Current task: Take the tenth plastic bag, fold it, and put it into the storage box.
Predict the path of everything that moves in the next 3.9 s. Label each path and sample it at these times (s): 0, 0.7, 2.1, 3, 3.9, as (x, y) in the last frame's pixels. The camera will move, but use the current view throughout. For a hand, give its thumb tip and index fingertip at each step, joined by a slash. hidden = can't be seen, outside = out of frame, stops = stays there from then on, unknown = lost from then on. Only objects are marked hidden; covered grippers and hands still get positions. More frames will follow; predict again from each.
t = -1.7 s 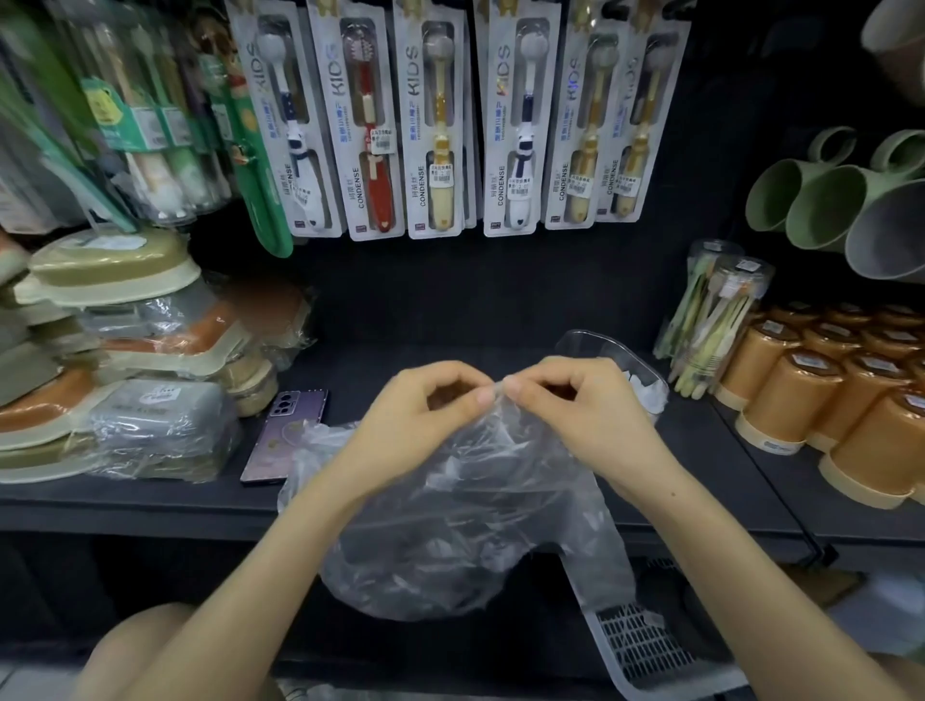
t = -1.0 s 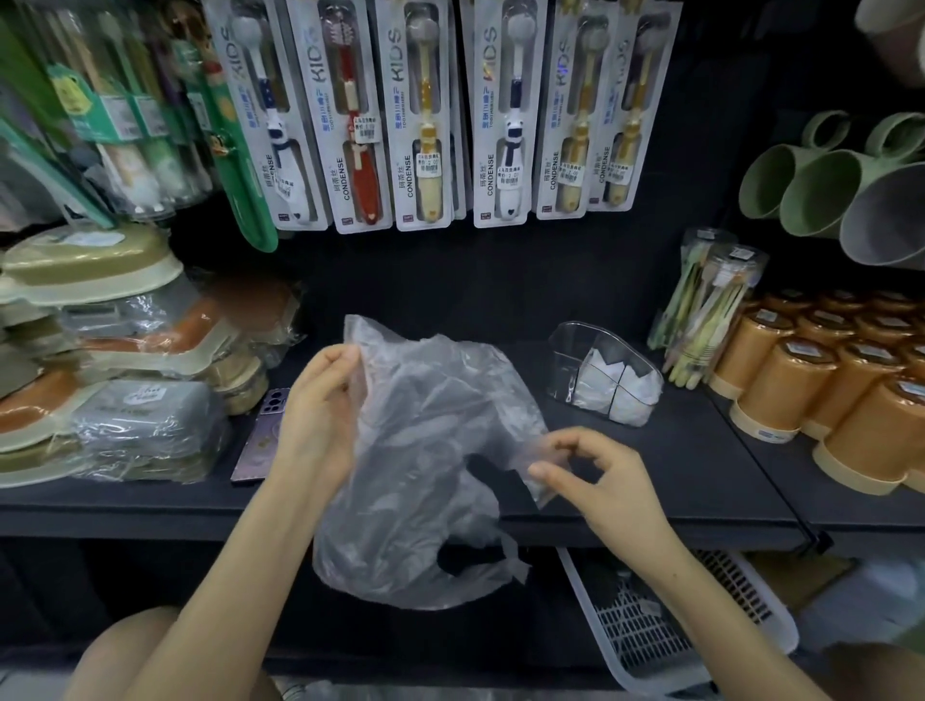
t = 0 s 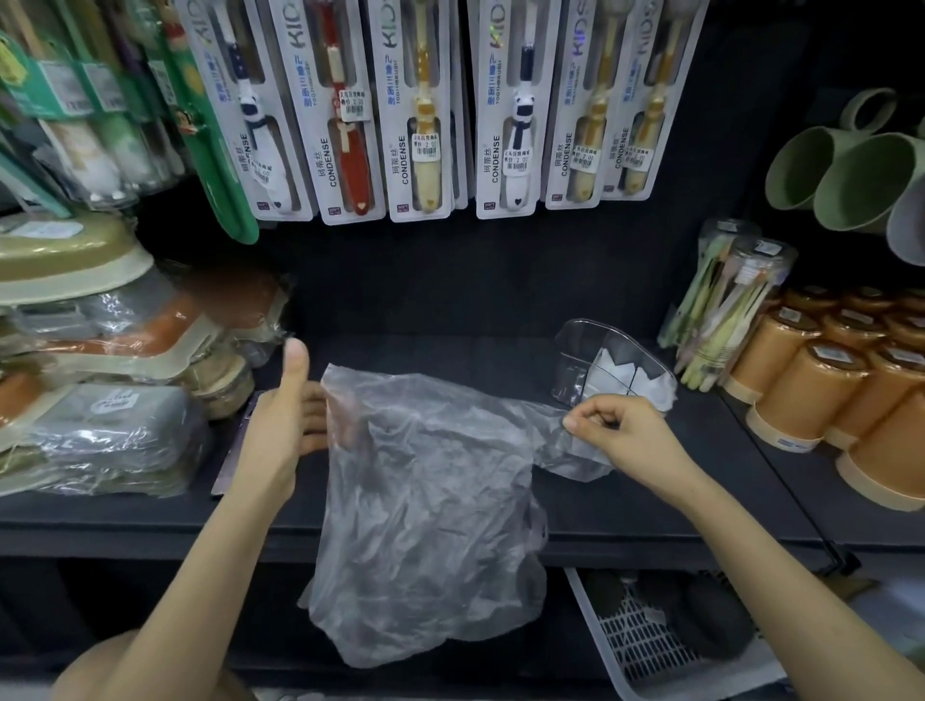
translucent plastic bag: (429, 506) (458, 432) (488, 436) (452, 448) (459, 404)
left hand: (308, 339)/(355, 395) (389, 339)/(393, 360) (370, 456)/(372, 459) (372, 461)/(376, 488) (387, 460)/(388, 446)
right hand: (562, 420)/(563, 431) (569, 352)/(578, 333) (626, 495)/(625, 478) (457, 419)/(453, 392) (430, 457)/(424, 419)

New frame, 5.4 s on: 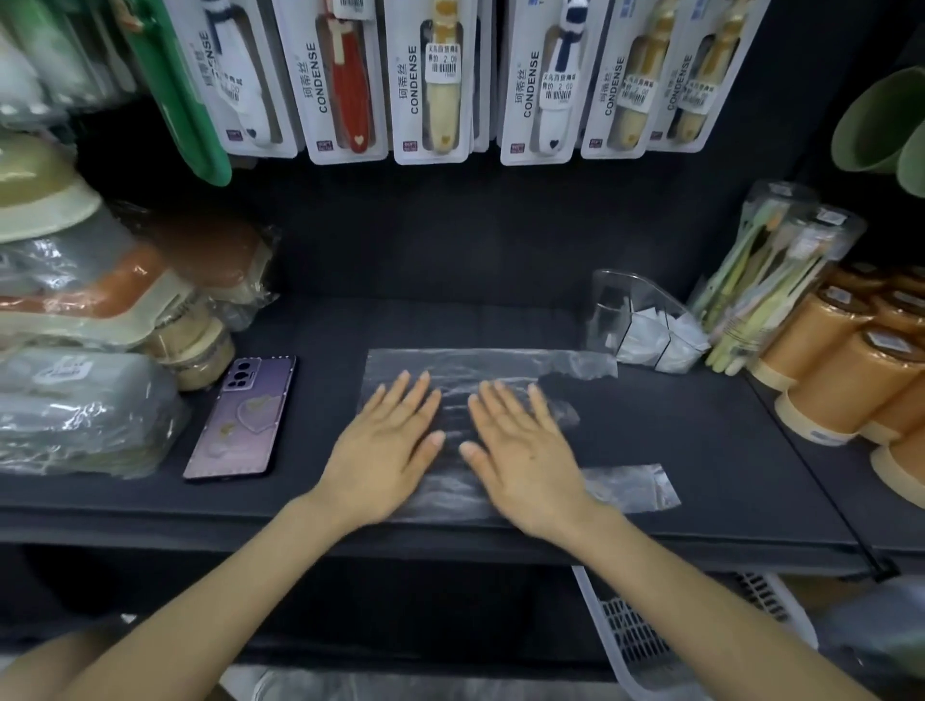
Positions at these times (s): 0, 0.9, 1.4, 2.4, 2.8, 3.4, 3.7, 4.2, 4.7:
translucent plastic bag: (457, 419) (489, 463) (482, 449) (478, 432) (453, 432) (459, 432) (498, 434) (502, 432) (518, 461)
left hand: (438, 435)/(433, 378) (370, 468)/(408, 481) (387, 447)/(376, 444) (420, 442)/(415, 386) (449, 468)/(420, 389) (451, 468)/(427, 393) (450, 466)/(427, 392) (449, 460)/(413, 379) (419, 483)/(421, 472)
right hand: (464, 437)/(474, 401) (543, 513)/(536, 528) (519, 418)/(524, 436) (499, 399)/(501, 402) (463, 424)/(465, 399) (467, 434)/(472, 381) (545, 431)/(550, 387) (524, 459)/(521, 464) (550, 474)/(551, 493)

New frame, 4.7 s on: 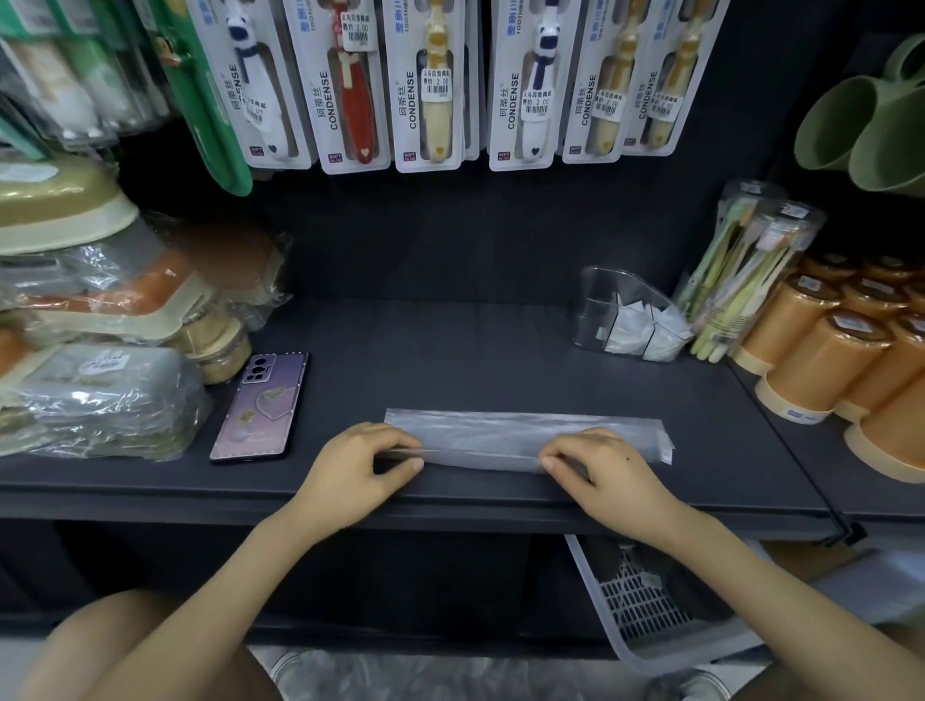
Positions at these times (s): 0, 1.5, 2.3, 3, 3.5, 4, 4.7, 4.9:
translucent plastic bag: (513, 439) (516, 432) (502, 433) (534, 440) (543, 486) (505, 396) (484, 406) (476, 412)
left hand: (423, 460)/(424, 452) (471, 428)/(451, 385) (481, 430)/(453, 387) (473, 432)/(454, 383) (560, 518)/(552, 460) (507, 405)/(513, 443) (499, 420)/(509, 432) (488, 411)/(489, 423)
right hand: (542, 451)/(544, 469) (538, 405)/(537, 399) (512, 428)/(514, 398) (576, 438)/(579, 431) (580, 488)/(588, 492) (599, 378)/(582, 372) (508, 422)/(512, 439) (501, 441)/(513, 456)

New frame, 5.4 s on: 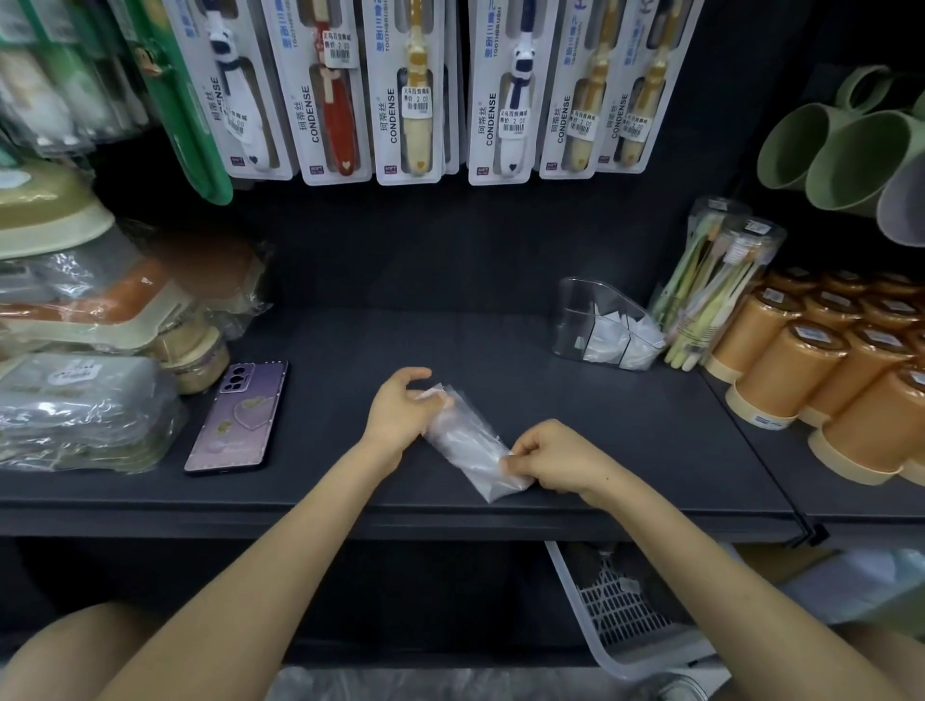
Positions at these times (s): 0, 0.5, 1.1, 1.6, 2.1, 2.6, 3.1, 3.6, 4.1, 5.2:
translucent plastic bag: (473, 445) (496, 438) (497, 440) (506, 440) (505, 432) (503, 429) (503, 432) (499, 428) (499, 442) (513, 446)
left hand: (446, 394)/(431, 372) (466, 388)/(458, 374) (467, 395)/(476, 389) (488, 430)/(491, 397) (482, 422)/(478, 390) (492, 418)/(490, 382) (466, 414)/(478, 383) (469, 418)/(473, 381) (497, 422)/(504, 383) (505, 437)/(509, 423)
right hand: (505, 463)/(516, 478) (532, 451)/(546, 465) (523, 450)/(542, 456) (525, 444)/(550, 423) (557, 452)/(553, 431) (516, 481)/(510, 424) (550, 486)/(540, 430) (546, 436)/(550, 438) (551, 416)/(554, 403) (519, 439)/(508, 440)

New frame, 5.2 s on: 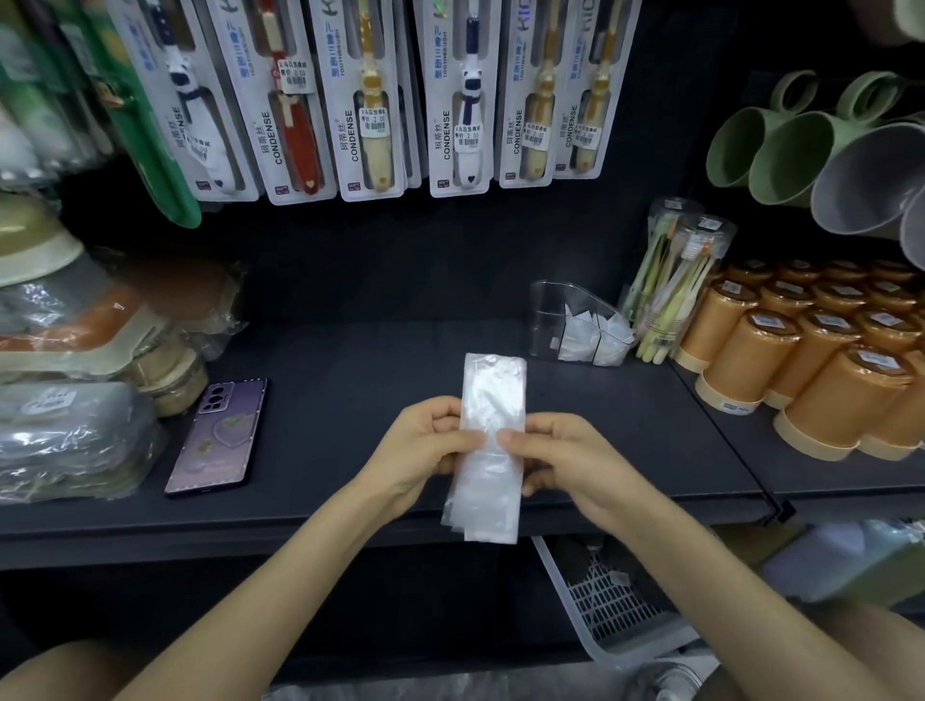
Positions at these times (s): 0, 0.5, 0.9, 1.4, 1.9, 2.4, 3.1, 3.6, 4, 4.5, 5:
translucent plastic bag: (490, 445) (488, 464) (489, 457) (531, 409) (589, 370) (608, 361) (562, 377) (548, 390) stops
clear plastic storage box: (580, 325) (580, 325) (580, 325) (580, 325) (580, 325) (578, 319) (555, 366) (547, 380) stops
left hand: (481, 437)/(485, 423) (469, 421)/(484, 413) (490, 454)/(496, 449) (515, 427)/(508, 425) (549, 360)/(536, 353) (567, 335)/(528, 276) (538, 410)/(514, 316) (532, 427)/(507, 327) stops
right hand: (494, 438)/(485, 440) (500, 427)/(497, 417) (517, 432)/(498, 412) (554, 389)/(553, 394) (606, 360)/(610, 383) (624, 349)/(628, 363) (583, 371)/(588, 380) (563, 393)/(568, 374) (539, 397)/(562, 391) (533, 417)/(554, 391) (543, 399)/(564, 379)

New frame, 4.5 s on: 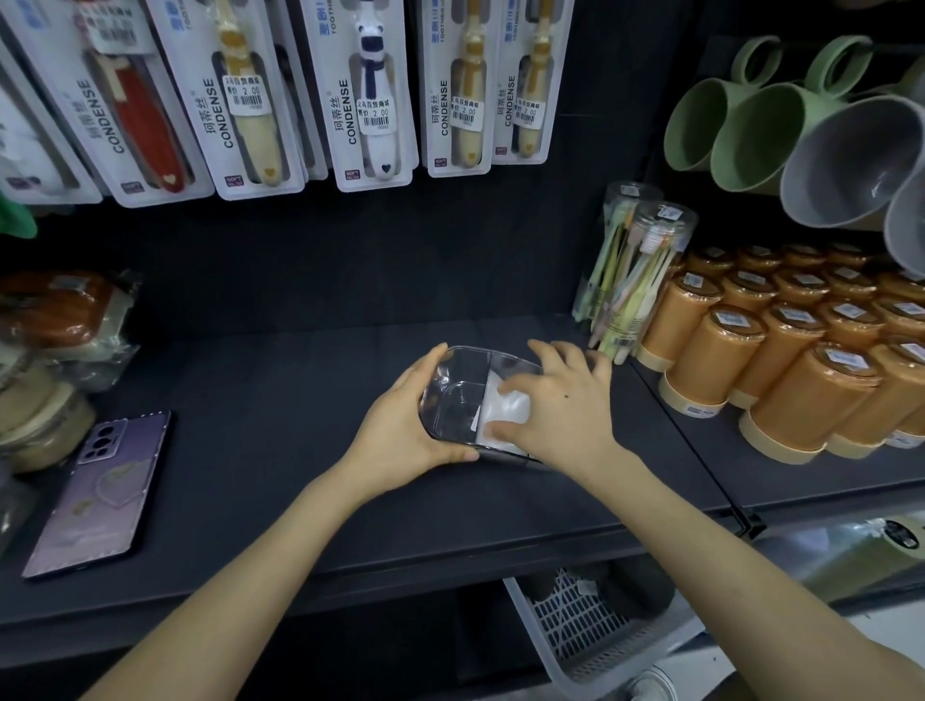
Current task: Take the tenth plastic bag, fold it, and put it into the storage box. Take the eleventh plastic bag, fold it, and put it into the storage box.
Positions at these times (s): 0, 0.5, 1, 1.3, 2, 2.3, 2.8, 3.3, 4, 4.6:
translucent plastic bag: (502, 412) (504, 407) (504, 408) (502, 408) (502, 393) (490, 363) (485, 369) (485, 369) (485, 369) hidden
clear plastic storage box: (493, 405) (494, 404) (494, 405) (492, 404) (500, 382) (487, 350) (493, 332) stops
translucent plastic bag: hidden hidden hidden hidden hidden hidden hidden hidden outside (391, 619)
left hand: (478, 458)/(448, 341) (477, 456)/(449, 341) (477, 454)/(448, 341) (478, 453)/(449, 341) (486, 405)/(442, 320) (471, 367)/(426, 298) (323, 538)/(307, 500) (318, 532)/(306, 492) (307, 566)/(326, 550) (321, 453)/(332, 455)
right hand: (484, 440)/(507, 407) (493, 422)/(517, 395) (496, 416)/(512, 380) (489, 424)/(504, 395) (523, 391)/(538, 370) (537, 445)/(554, 425) outside outside (394, 657)/(376, 652) (398, 403)/(407, 367)

